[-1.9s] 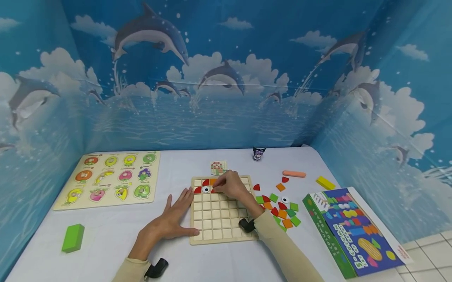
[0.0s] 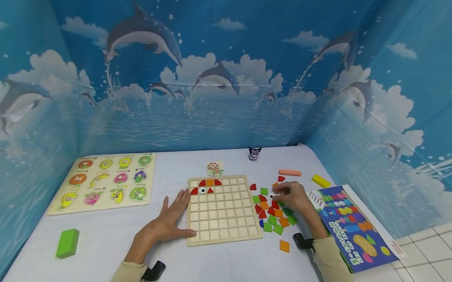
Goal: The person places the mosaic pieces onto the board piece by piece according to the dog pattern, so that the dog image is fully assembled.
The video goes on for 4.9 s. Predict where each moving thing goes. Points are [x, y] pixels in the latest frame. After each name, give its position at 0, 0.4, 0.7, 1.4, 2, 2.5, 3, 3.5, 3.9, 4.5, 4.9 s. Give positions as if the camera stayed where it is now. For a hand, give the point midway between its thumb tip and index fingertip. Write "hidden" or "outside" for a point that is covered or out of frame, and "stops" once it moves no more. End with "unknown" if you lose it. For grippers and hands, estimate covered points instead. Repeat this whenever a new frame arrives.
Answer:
white eye tile: [273, 197] [272, 196] [270, 195] [223, 189] [219, 189] stops
green square tile: [268, 227] [268, 227] [268, 227] [268, 227] [268, 227] [268, 227] [268, 227] [268, 227] [268, 227] [257, 198] [255, 190]
green square tile: [264, 191] [264, 191] [264, 191] [264, 191] [264, 191] [264, 191] [264, 191] [264, 191] [264, 191] [253, 184] [251, 178]
red quarter-circle tile: [253, 187] [253, 187] [253, 187] [253, 187] [253, 187] [253, 187] [253, 187] [253, 187] [253, 187] [250, 179] [248, 172]
small blue tile: [261, 223] [261, 223] [261, 223] [261, 223] [261, 223] [261, 223] [261, 223] [261, 223] [261, 223] [254, 194] [251, 186]
green square tile: [256, 200] [256, 200] [256, 200] [256, 200] [256, 200] [256, 200] [256, 200] [256, 200] [256, 200] [266, 183] [268, 179]
orange square tile: [264, 205] [264, 205] [264, 205] [264, 205] [264, 205] [264, 205] [264, 205] [264, 205] [264, 205] [263, 190] [264, 183]
green square tile: [273, 220] [273, 220] [273, 220] [273, 220] [273, 220] [273, 220] [273, 220] [273, 220] [272, 220] [262, 195] [263, 194]
right hand: [280, 193] [278, 196] [276, 193] [231, 187] [226, 188] [226, 187] [272, 221] [287, 234] [282, 233] [286, 214] [276, 202]

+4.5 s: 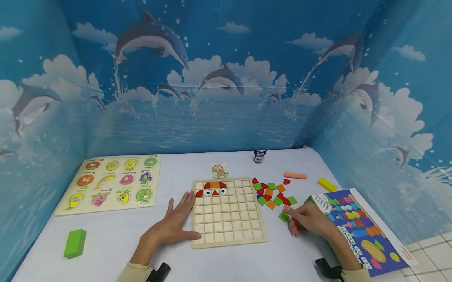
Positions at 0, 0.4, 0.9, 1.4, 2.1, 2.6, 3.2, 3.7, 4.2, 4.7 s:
red quarter-circle tile: [264, 186] [263, 181] [263, 180] [263, 180] [260, 181] [234, 190] stops
right hand: [291, 217] [281, 204] [281, 179] [271, 180] [267, 182] [243, 189] [240, 190] [240, 189] [224, 190] [223, 191]

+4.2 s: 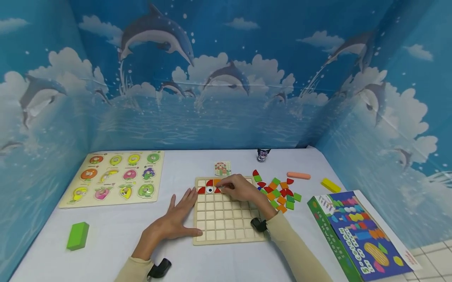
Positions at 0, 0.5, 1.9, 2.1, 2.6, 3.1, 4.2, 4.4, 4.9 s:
green square tile: hidden hidden [262, 193] [263, 193] [262, 191] [218, 197] [201, 198] stops
right hand: [226, 189] [226, 189] [270, 193] [270, 193] [270, 191] [225, 194] [210, 197] stops

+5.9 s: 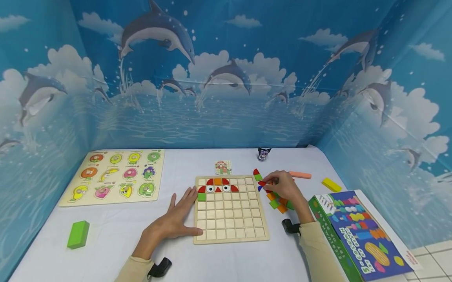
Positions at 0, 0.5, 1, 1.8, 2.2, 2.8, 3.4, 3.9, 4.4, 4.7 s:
red quarter-circle tile: [262, 183] [262, 184] [261, 185] [243, 186] [215, 196] [214, 195] [210, 197] stops
right hand: [270, 184] [270, 186] [269, 185] [250, 184] [223, 196] [219, 198] [216, 199] [217, 198] [222, 196] [249, 190]

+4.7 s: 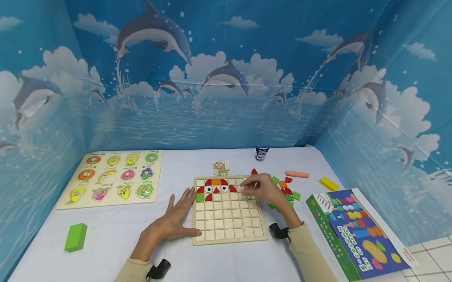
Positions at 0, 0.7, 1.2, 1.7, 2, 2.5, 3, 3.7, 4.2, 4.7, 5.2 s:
red quarter-circle tile: [264, 191] [264, 191] [264, 191] [239, 193] [227, 198] stops
right hand: [248, 190] [271, 190] [270, 192] [247, 192] [235, 196] [234, 198] [234, 198] [256, 185] [263, 179] stops

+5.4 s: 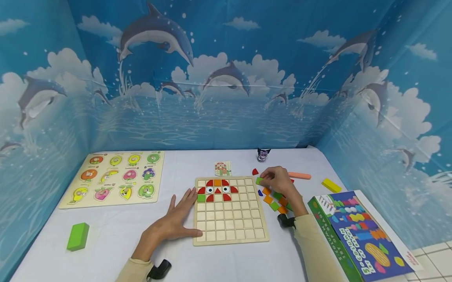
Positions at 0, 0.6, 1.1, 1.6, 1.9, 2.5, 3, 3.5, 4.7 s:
green square tile: [260, 181] [238, 196] stops
right hand: [267, 180] [247, 192] [242, 195] [235, 198] [235, 199] [258, 188] [267, 176] [261, 172] [266, 176]

